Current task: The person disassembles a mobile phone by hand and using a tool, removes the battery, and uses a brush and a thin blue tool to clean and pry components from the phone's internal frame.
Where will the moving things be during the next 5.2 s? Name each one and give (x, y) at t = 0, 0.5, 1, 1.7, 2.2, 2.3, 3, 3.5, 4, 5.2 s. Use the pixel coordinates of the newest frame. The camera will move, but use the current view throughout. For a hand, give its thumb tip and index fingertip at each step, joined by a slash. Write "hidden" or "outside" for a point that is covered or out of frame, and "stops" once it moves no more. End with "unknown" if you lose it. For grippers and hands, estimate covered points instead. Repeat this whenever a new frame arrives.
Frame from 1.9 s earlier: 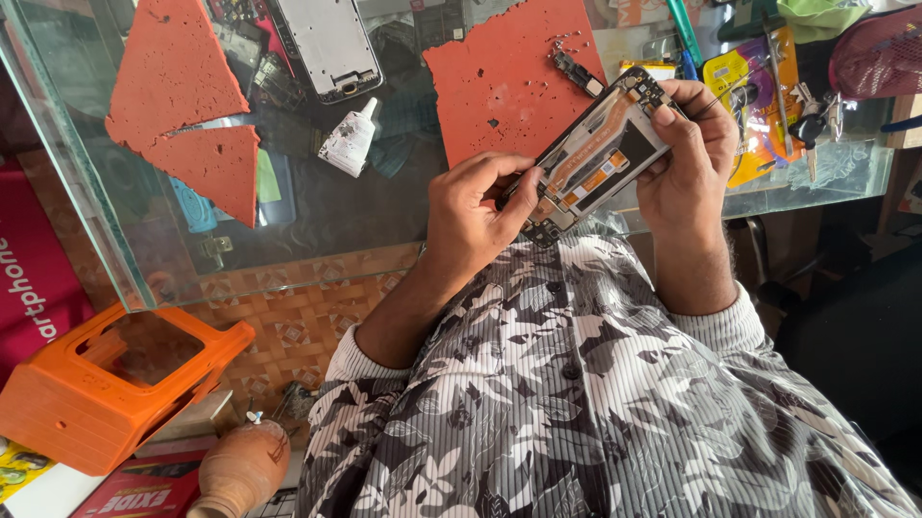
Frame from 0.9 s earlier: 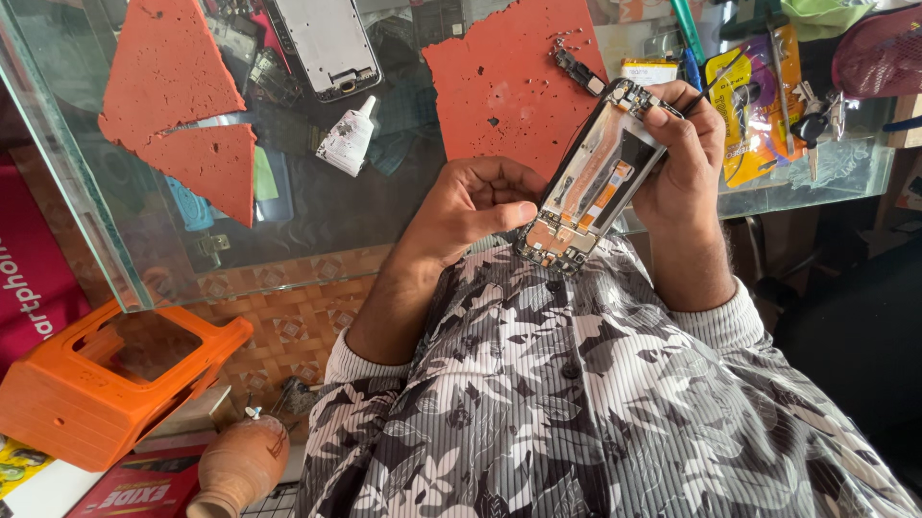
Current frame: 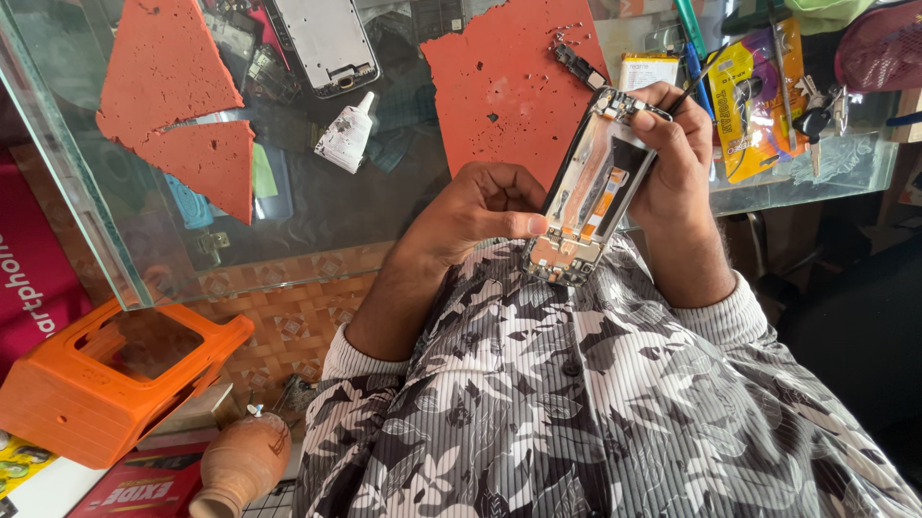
opened phone frame: (592, 186) (579, 209) (574, 220) (581, 238) (599, 228) (591, 223) (576, 234) (583, 236) stops
black tweezers: (681, 98) (653, 112) (647, 118) (665, 120) (683, 122) (753, 110) (712, 221) (692, 211) (700, 201) (701, 191)
left hand: (536, 225)/(541, 211) (538, 205)/(545, 199) (538, 184)/(544, 190) (558, 208)/(538, 221) (563, 189)/(576, 156) (551, 178)/(564, 136) (566, 177)/(581, 138) (571, 183)/(588, 138) (580, 185)/(592, 134) (577, 175)/(590, 141)
right hand: (642, 117)/(639, 102) (613, 142)/(604, 131) (606, 151)/(602, 136) (590, 203)/(599, 176) (681, 149)/(645, 127) (755, 118)/(715, 87) (652, 202)/(674, 184) (629, 199)/(655, 180) (631, 196)/(650, 167) (634, 188)/(647, 168)

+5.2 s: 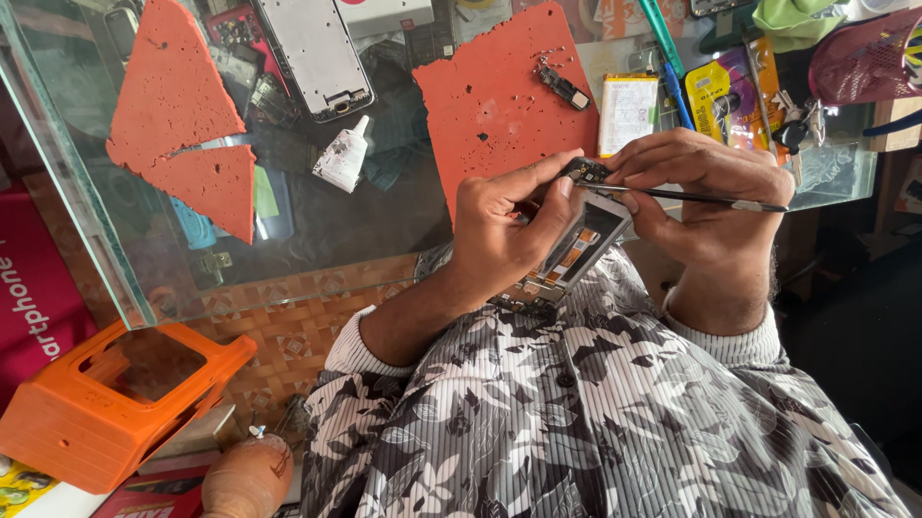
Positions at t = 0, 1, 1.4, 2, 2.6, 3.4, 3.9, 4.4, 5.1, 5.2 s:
opened phone frame: (575, 239) (610, 235) (614, 243) (618, 247) (618, 244) (619, 238) (507, 184) (493, 186) (492, 169) (490, 169)
black tweezers: (686, 197) (678, 198) (679, 203) (682, 206) (677, 202) (675, 195) (713, 79) (702, 72) (687, 61) (687, 61)
left hand: (568, 185)/(578, 153) (581, 240)/(585, 204) (588, 251)/(595, 219) (596, 251)/(598, 230) (592, 253)/(598, 230) (596, 249)/(593, 220) (506, 131)/(506, 100) (508, 150)/(507, 129) (533, 192)/(508, 123) (533, 189)/(509, 123)
right hand: (622, 196)/(633, 177) (619, 241)/(640, 205) (626, 246)/(645, 216) (627, 248)/(643, 221) (621, 245)/(643, 215) (626, 240)/(639, 206) (706, 98)/(721, 79) (654, 98)/(661, 72) (556, 100)/(571, 88) (560, 102)/(573, 93)

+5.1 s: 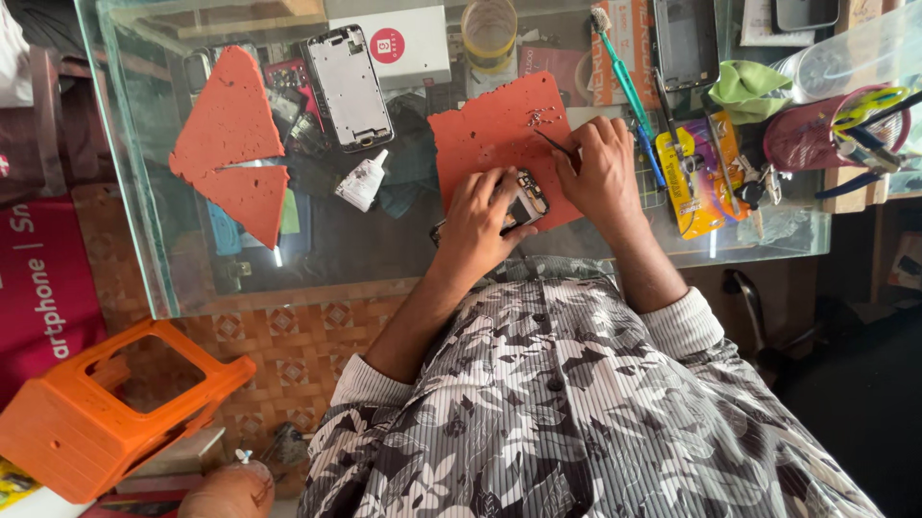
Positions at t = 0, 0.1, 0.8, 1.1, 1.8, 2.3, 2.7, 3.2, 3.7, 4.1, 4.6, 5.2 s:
opened phone frame: (497, 211) (495, 211) (508, 204) (498, 217) (512, 220) (511, 218) (516, 215) (505, 215) stops
small black phone speaker module: (558, 147) (557, 148) (546, 172) (538, 189) (535, 186) (531, 187) (534, 192) (525, 194) (526, 188) stops
left hand: (534, 235)/(514, 171) (534, 232)/(515, 171) (546, 226)/(494, 155) (474, 208)/(470, 192) (517, 189)/(513, 173) (511, 206)/(531, 174) (510, 202)/(532, 172) (548, 221)/(518, 180) (551, 216)/(520, 174) (550, 215)/(523, 171) (551, 218)/(522, 169) (545, 222)/(515, 157)
right hand: (559, 153)/(572, 144) (562, 156)/(574, 148) (558, 190)/(563, 173) (553, 205)/(557, 188) (548, 206)/(543, 186) (559, 208)/(537, 187) (570, 195)/(549, 180) (564, 193)/(549, 181) (555, 197)/(550, 179) (561, 198)/(548, 175) (551, 209)/(549, 182) (545, 207)/(546, 188)

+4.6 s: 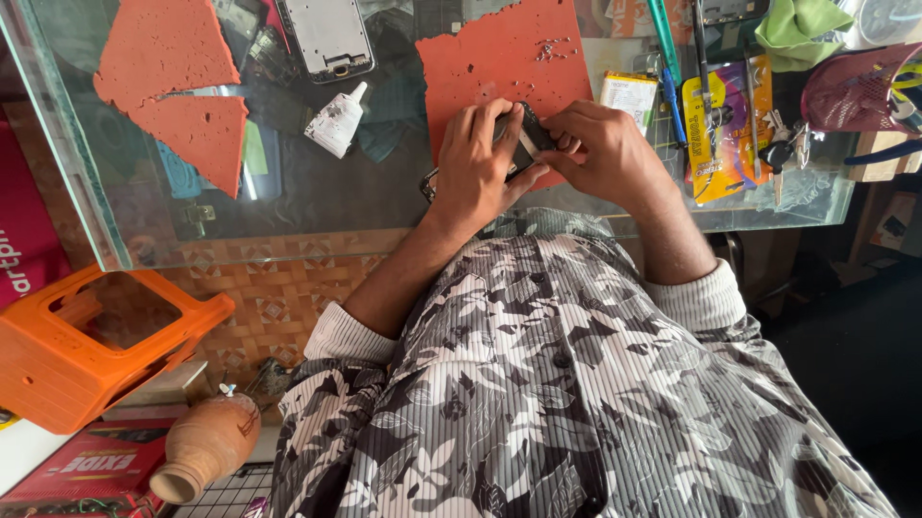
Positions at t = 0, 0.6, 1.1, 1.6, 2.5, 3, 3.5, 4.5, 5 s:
small black phone speaker module: (534, 129) (531, 124) (536, 129) (535, 126) (539, 127) (539, 131) (541, 128) (550, 112) (568, 107)
left hand: (545, 168)/(517, 109) (538, 171)/(510, 93) (549, 174)/(528, 118) (545, 169)/(530, 115) (549, 181)/(522, 103) (547, 173)/(530, 124) (547, 168)/(529, 117) (551, 175)/(514, 84) (553, 173)/(513, 85)
right hand: (546, 157)/(546, 126) (540, 155)/(543, 133) (561, 144)/(551, 132) (553, 144)/(554, 131) (542, 151)/(556, 137) (552, 148)/(554, 124) (555, 150)/(559, 124) (568, 128)/(569, 125) (586, 122)/(577, 130)

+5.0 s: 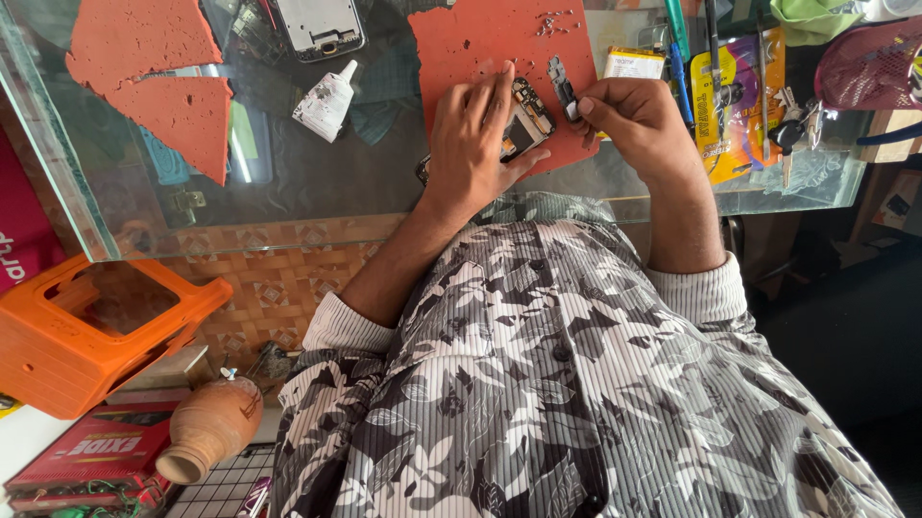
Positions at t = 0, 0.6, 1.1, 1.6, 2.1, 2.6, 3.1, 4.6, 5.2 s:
small black phone speaker module: (563, 88) (569, 84) (559, 91) (530, 103) (532, 108) (535, 107) (535, 110) (548, 122) (548, 122)
thin blue screwdriver: (680, 85) (680, 85) (680, 85) (680, 85) (680, 85) (680, 85) (680, 85) (636, 87) (616, 72)
left hand: (548, 156)/(505, 65) (550, 157)/(506, 64) (496, 115)/(502, 85) (500, 112)/(505, 84) (497, 125)/(522, 91) (504, 118)/(528, 88) (517, 110)/(522, 96) (526, 56)/(514, 57) (530, 125)/(514, 102)
right hand: (583, 103)/(573, 111) (588, 96)/(587, 96) (575, 112)/(581, 103) (541, 132)/(544, 111) (555, 132)/(542, 114) (556, 124)/(553, 107) (564, 116)/(559, 102) (639, 95)/(642, 88) (607, 84)/(646, 49)

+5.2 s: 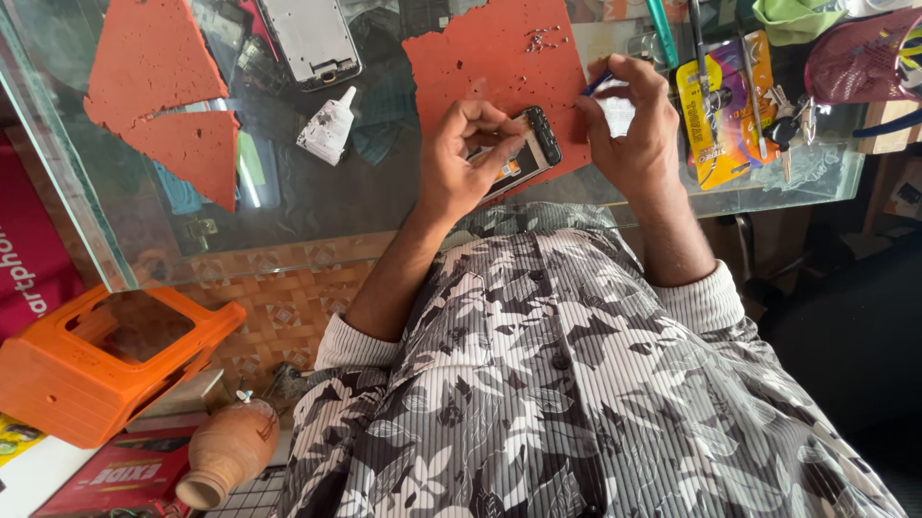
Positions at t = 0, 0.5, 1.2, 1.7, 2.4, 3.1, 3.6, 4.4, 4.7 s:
thin blue screwdriver: (596, 83) (582, 130) (554, 134) (557, 105) (544, 97) (556, 99) (549, 103) (576, 128) (573, 129)
left hand: (518, 139)/(501, 118) (528, 148)/(500, 118) (530, 140)/(504, 110) (514, 126)/(512, 101) (512, 87)/(507, 82) (498, 72)/(491, 73) (502, 121)/(484, 95) (527, 136)/(489, 109) (528, 137)/(493, 109)
right hand: (590, 95)/(624, 60) (561, 144)/(626, 122) (544, 142)/(578, 130) (556, 118)/(582, 102) (534, 113)/(570, 85) (532, 113)/(573, 85) (546, 106)/(572, 90) (557, 132)/(615, 126) (555, 135)/(611, 129)

